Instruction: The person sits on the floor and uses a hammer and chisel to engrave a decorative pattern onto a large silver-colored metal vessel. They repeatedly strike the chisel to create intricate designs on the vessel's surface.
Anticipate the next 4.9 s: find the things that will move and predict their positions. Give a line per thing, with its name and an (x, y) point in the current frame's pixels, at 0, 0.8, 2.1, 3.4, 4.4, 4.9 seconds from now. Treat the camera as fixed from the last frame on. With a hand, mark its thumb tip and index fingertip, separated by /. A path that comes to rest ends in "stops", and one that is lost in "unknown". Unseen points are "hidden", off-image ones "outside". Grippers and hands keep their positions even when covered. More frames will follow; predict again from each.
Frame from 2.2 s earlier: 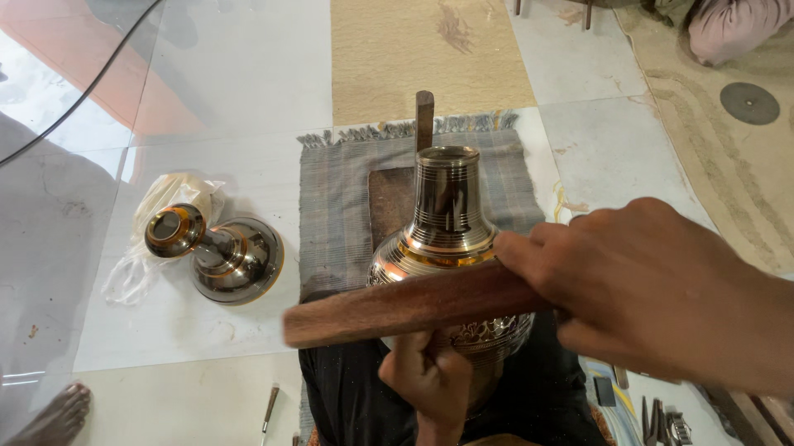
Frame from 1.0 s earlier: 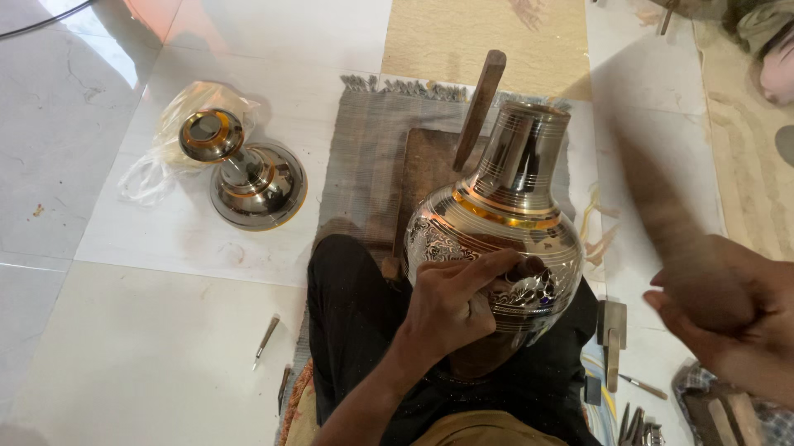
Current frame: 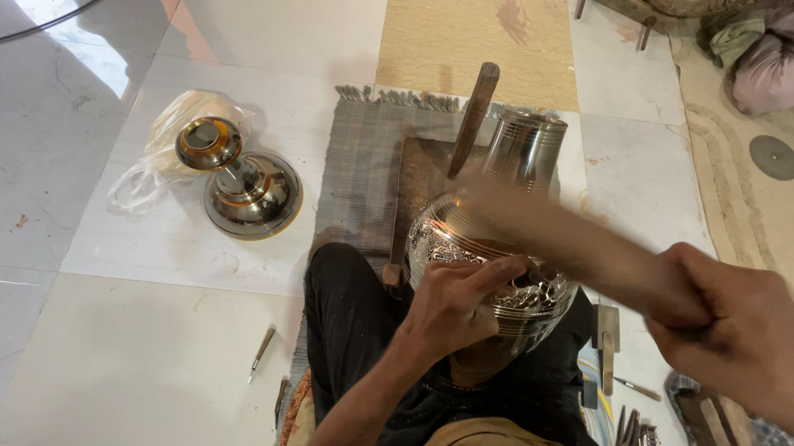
wooden mallet stick: (583, 250) (573, 269) (595, 282) (663, 371) (738, 424) outside
dark-handled engraving chisel: (533, 269) hidden hidden (588, 325) (586, 342) (577, 341)
left hand: (488, 296)/(523, 259) (492, 293)/(532, 264) (495, 285)/(542, 270) (523, 306)/(599, 306) (509, 309)/(591, 328) (514, 308)/(590, 327)
right hand: (651, 324)/(652, 289) (644, 322)/(650, 290) (678, 346)/(683, 319) (624, 400)/(642, 394) (682, 398)/(683, 385) (652, 413)/(667, 398)

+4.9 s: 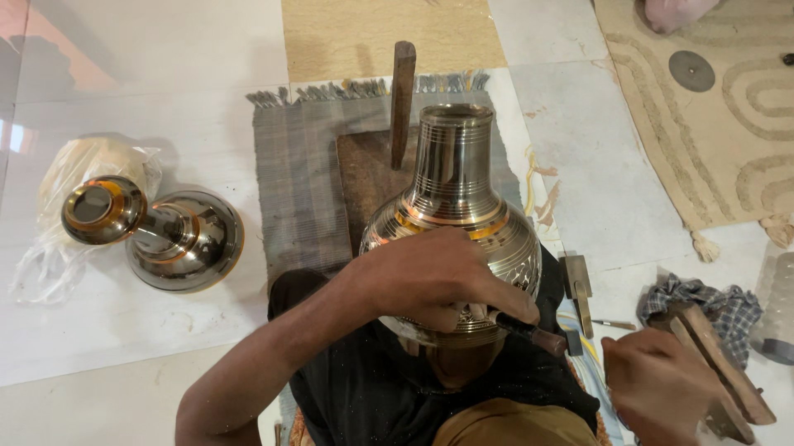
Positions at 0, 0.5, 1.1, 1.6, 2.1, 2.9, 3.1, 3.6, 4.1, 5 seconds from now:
wooden mallet stick: (664, 382) (629, 358) (616, 373) (671, 415) (678, 408) (668, 397) (602, 370) (583, 328) (663, 363) (637, 358)
dark-handled engraving chisel: (527, 331) (521, 334) (521, 340) (524, 351) (525, 342) (534, 330) (533, 332) (535, 306) (529, 320) (532, 321)
left hand: (462, 307)/(537, 316) (462, 308)/(532, 322) (469, 316)/(531, 327) (472, 315)/(536, 334) (469, 317)/(539, 326) (469, 303)/(537, 304) (470, 307)/(537, 309) (452, 301)/(533, 284) (452, 305)/(531, 297) (471, 302)/(538, 303)
right hand: (609, 361)/(620, 345) (598, 354)/(612, 363) (607, 378)/(618, 383) (607, 375)/(623, 389) (591, 367)/(613, 364) (573, 359)/(590, 364) (574, 345)/(583, 359) (556, 352)/(566, 347) (600, 332)/(622, 334) (583, 344)/(591, 333)

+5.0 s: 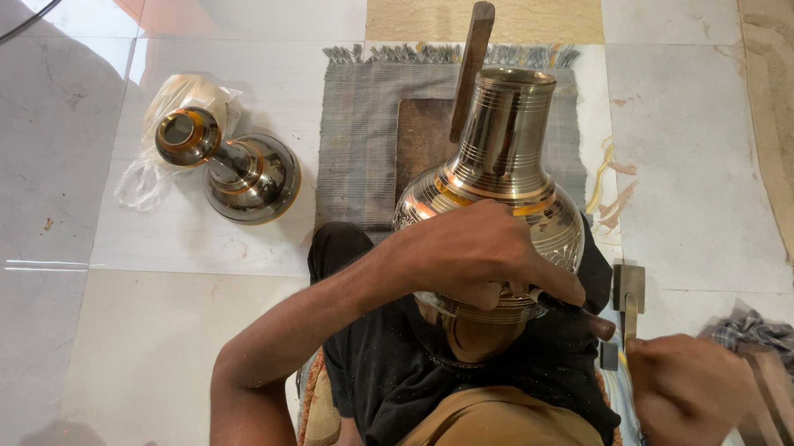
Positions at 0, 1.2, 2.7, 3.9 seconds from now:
wooden mallet stick: (707, 390) (651, 331) (480, 213) (506, 215)
dark-handled engraving chisel: (573, 313) (487, 224) hidden hidden
left hand: (510, 282)/(583, 294) (500, 240)/(508, 195) (461, 250)/(480, 248) (442, 255)/(480, 245)
right hand: (641, 361)/(654, 351) (593, 356)/(606, 337) (620, 257)/(611, 215) (609, 276)/(614, 241)

